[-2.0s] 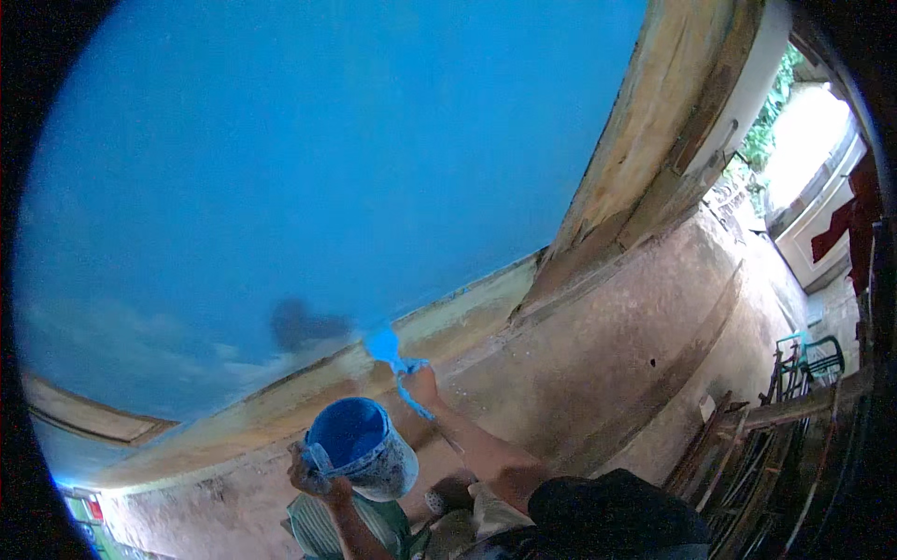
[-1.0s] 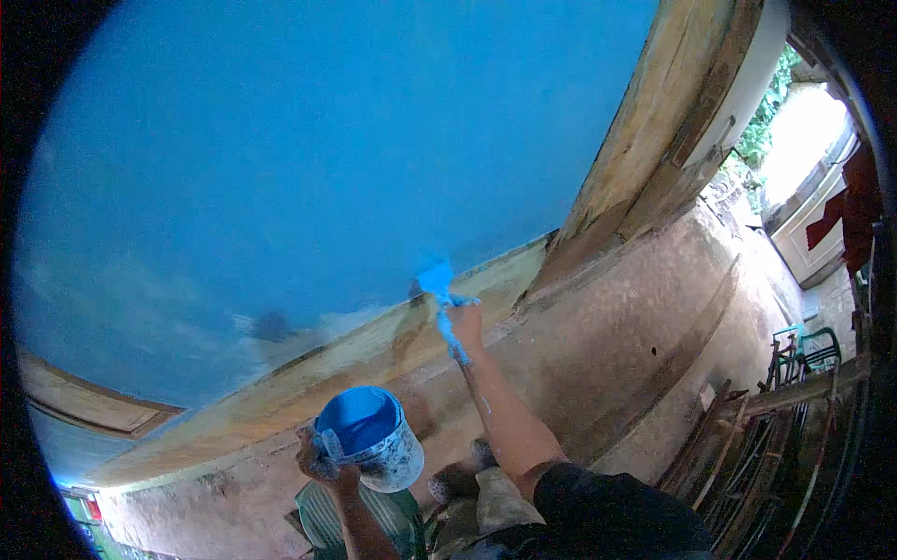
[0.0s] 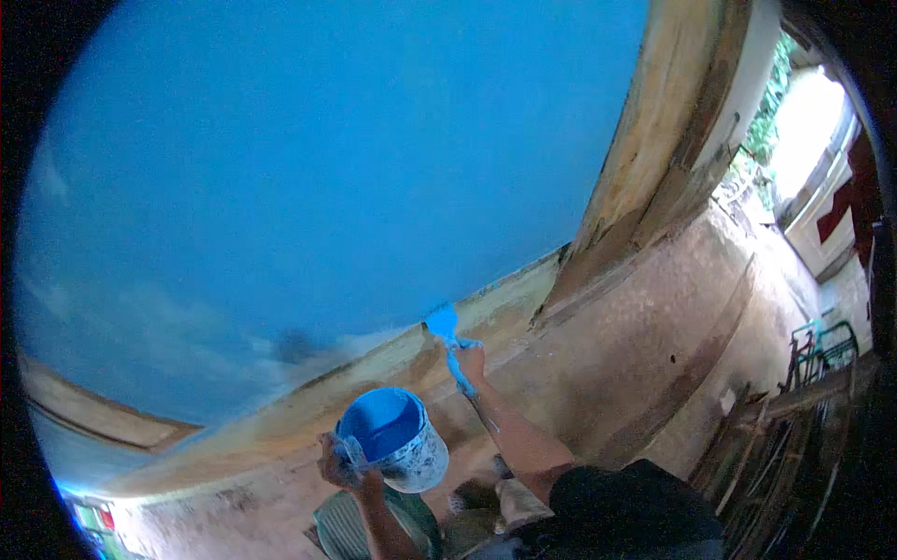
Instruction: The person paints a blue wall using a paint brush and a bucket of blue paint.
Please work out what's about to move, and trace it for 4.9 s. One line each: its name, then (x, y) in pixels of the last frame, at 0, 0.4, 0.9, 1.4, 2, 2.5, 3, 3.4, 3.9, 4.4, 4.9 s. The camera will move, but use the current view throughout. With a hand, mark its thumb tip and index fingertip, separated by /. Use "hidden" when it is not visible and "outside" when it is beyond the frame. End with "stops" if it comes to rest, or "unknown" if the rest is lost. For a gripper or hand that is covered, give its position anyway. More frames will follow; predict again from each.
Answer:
paint-splattered bucket: (394, 440) (396, 439) (403, 437) (411, 437) (412, 432) (405, 442) (392, 450) (386, 457) (357, 491) (398, 451) (427, 417)
blue-coated paint brush: (448, 337) (493, 320) (481, 304) (499, 291) (515, 293) (474, 253) (478, 299) (454, 279) (422, 286) (508, 293) (515, 259)
left hand: (332, 452)/(330, 451) (357, 448)/(328, 433) (353, 445)/(327, 434) (352, 441)/(338, 433) (350, 435)/(325, 423) (347, 453)/(334, 440) (333, 459)/(331, 463) (319, 463)/(330, 484) (291, 505)/(305, 508) (323, 454)/(335, 455) (357, 414)/(349, 423)
right hand: (452, 346)/(452, 346) (491, 329)/(489, 334) (492, 324)/(492, 315) (508, 312)/(508, 306) (525, 314)/(523, 309) (496, 291)/(496, 276) (477, 317)/(480, 321) (463, 311)/(462, 296) (440, 318)/(443, 317) (502, 293)/(509, 305) (521, 278)/(531, 282)

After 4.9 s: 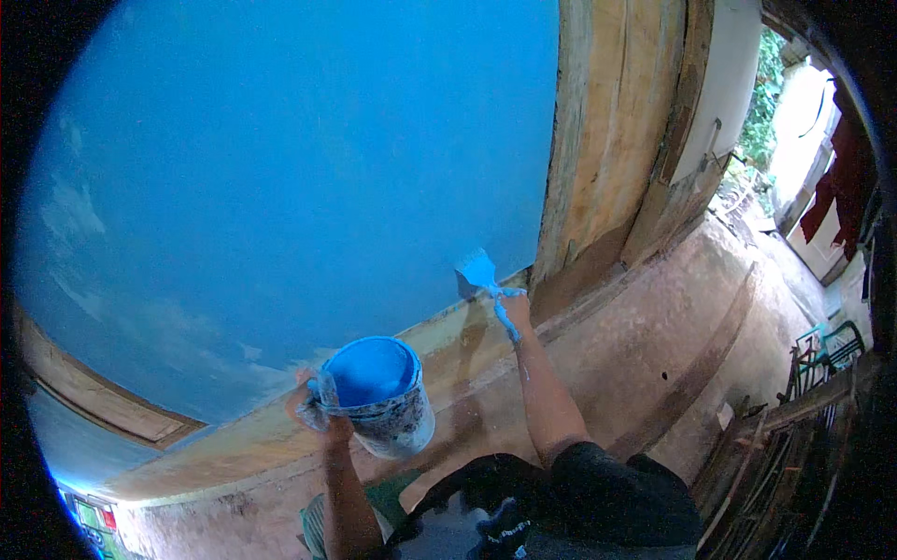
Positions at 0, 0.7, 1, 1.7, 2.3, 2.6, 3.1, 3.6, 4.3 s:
paint-splattered bucket: (380, 396) (358, 414) (363, 421) (325, 441) (292, 430) (276, 430) (254, 437) (294, 440) (311, 445)
blue-coated paint brush: (486, 283) (444, 297) (420, 335) (412, 348) (280, 308) (275, 404) (266, 409) (306, 372) (335, 332)
left hand: (327, 386)/(326, 398) (311, 412)/(313, 423) (323, 424)/(312, 422) (271, 451)/(282, 452) (265, 451)/(281, 457) (270, 453)/(276, 461) (270, 463)/(249, 467) (292, 454)/(258, 450) (292, 445)/(281, 450)
right hand: (492, 299)/(503, 303) (451, 321)/(454, 315) (423, 347)/(431, 353) (405, 356)/(410, 360) (305, 313)/(310, 296) (290, 380)/(289, 369) (282, 392)/(278, 379) (333, 350)/(323, 335) (352, 344)/(357, 351)

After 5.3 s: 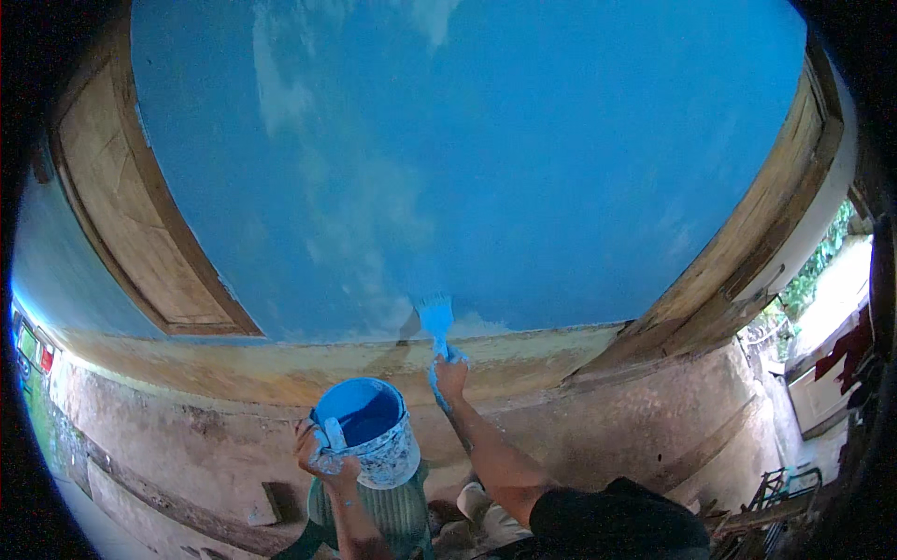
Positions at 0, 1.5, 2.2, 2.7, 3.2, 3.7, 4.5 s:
blue-coated paint brush: (439, 332) (457, 313) (462, 281) (492, 296) (501, 339) (488, 342) (454, 306)
left hand: (337, 432)/(319, 435) (322, 424)/(328, 445) (320, 419)/(325, 445) (327, 419)/(320, 430) stops
right hand: (433, 354)/(440, 354) (448, 324)/(455, 326) (460, 307)/(468, 303) (485, 322)/(489, 329) (496, 350)/(499, 355) (475, 353)/(481, 362) (450, 335)/(455, 333)

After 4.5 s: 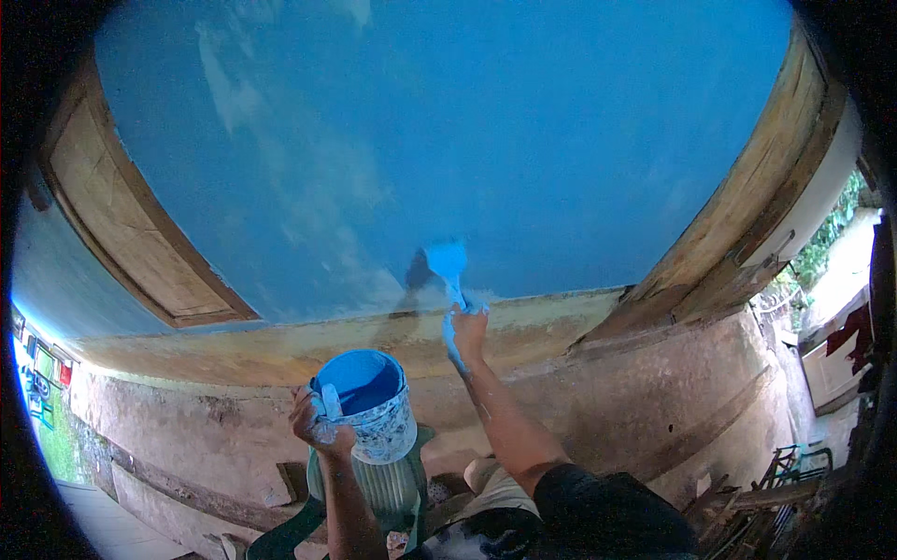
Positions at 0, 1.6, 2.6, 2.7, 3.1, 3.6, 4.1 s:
paint-splattered bucket: (364, 406) (299, 466) (341, 409) (340, 411) (337, 427) (344, 415) (344, 412)
blue-coated paint brush: (451, 276) (294, 402) (353, 372) (349, 370) (325, 209) (387, 245) (411, 275)
left hand: (324, 390)/(325, 411) (291, 497)/(299, 502) (291, 412)/(303, 414) (291, 415)/(303, 413) (293, 420)/(300, 418) (301, 401)/(311, 406) (311, 396)/(310, 404)
right hand: (449, 305)/(454, 302) (313, 368)/(319, 358) (376, 371)/(363, 339) (375, 369)/(362, 337) (366, 260)/(338, 256) (410, 293)/(387, 267) (430, 304)/(408, 286)

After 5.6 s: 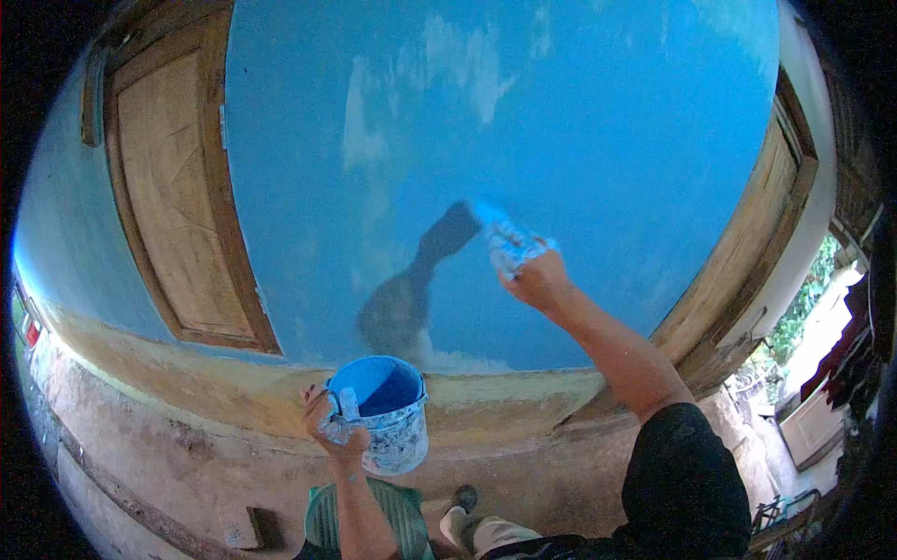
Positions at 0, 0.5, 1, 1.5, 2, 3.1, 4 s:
paint-splattered bucket: (381, 414) (379, 416) (377, 414) (375, 413) (374, 414) (391, 399) (421, 403)
blue-coated paint brush: (496, 224) (466, 272) (439, 293) (460, 194) (437, 217) (402, 398) (460, 356)
left hand: (350, 393)/(334, 388) (343, 390)/(343, 412) (346, 400)/(335, 403) (338, 400)/(341, 424) (335, 403)/(341, 424) (418, 483)/(372, 489) (416, 440)/(374, 443)
right hand: (500, 258)/(493, 243) (478, 300)/(474, 288) (452, 331)/(440, 316) (457, 238)/(454, 216) (440, 252)/(443, 245) (443, 387)/(416, 385) (509, 353)/(477, 330)

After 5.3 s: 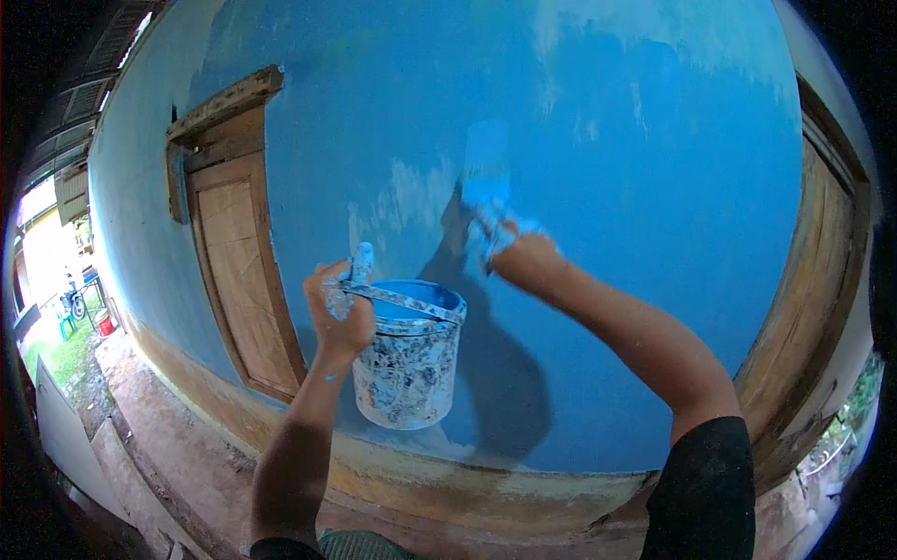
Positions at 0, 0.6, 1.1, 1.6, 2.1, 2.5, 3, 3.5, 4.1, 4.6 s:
blue-coated paint brush: (486, 204) (551, 112) (565, 122) (535, 215) (514, 188) (540, 60) (553, 189) (526, 255) (527, 207) (545, 85)
left hand: (369, 285)/(357, 263) (359, 280)/(356, 268) (371, 271)/(370, 279) (376, 249)/(363, 284) (368, 255)/(361, 282) (373, 253)/(362, 276) (384, 251)/(374, 271) (389, 244)/(374, 270) (384, 252)/(370, 273) (380, 256)/(371, 272)
right hand: (493, 266)/(483, 233) (560, 139)/(556, 128) (567, 143)/(563, 137) (544, 218)/(536, 212) (518, 222)/(511, 218) (556, 79)/(555, 70) (570, 190)/(560, 187) (536, 275)/(530, 268) (532, 240)/(527, 238) (563, 120)/(567, 115)

